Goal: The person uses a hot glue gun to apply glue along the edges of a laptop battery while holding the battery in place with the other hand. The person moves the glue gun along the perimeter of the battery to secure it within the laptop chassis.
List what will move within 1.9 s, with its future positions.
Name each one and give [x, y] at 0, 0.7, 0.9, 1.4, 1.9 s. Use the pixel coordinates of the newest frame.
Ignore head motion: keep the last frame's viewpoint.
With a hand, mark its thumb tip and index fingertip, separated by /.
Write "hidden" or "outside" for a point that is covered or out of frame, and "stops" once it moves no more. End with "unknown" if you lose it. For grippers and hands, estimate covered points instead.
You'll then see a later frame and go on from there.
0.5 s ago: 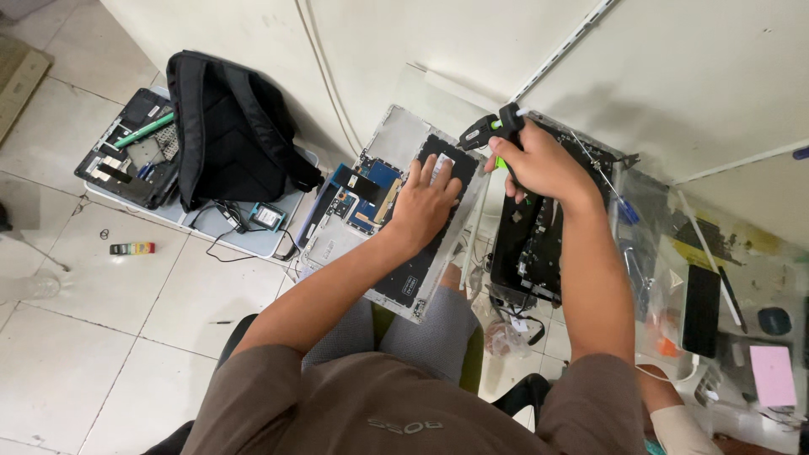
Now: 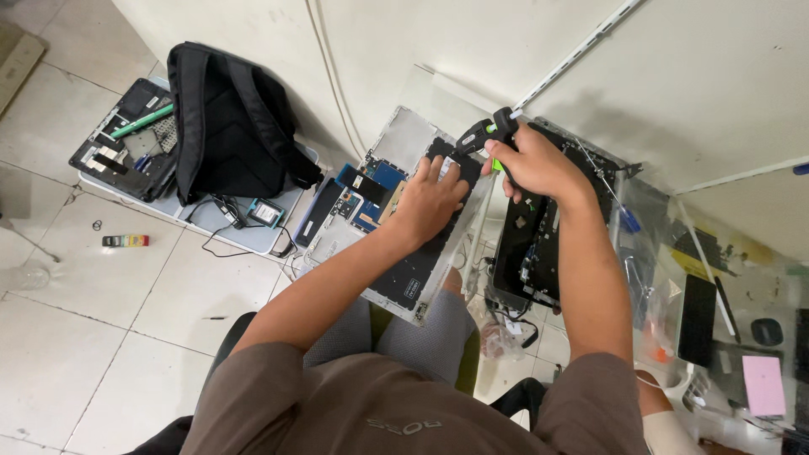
black and green hot glue gun: [492, 133] [527, 141] [532, 138] [486, 136] [482, 136]
right hand: [491, 143]/[493, 147] [524, 153]/[533, 149] [531, 149]/[537, 150] [486, 144]/[488, 145] [480, 145]/[487, 146]

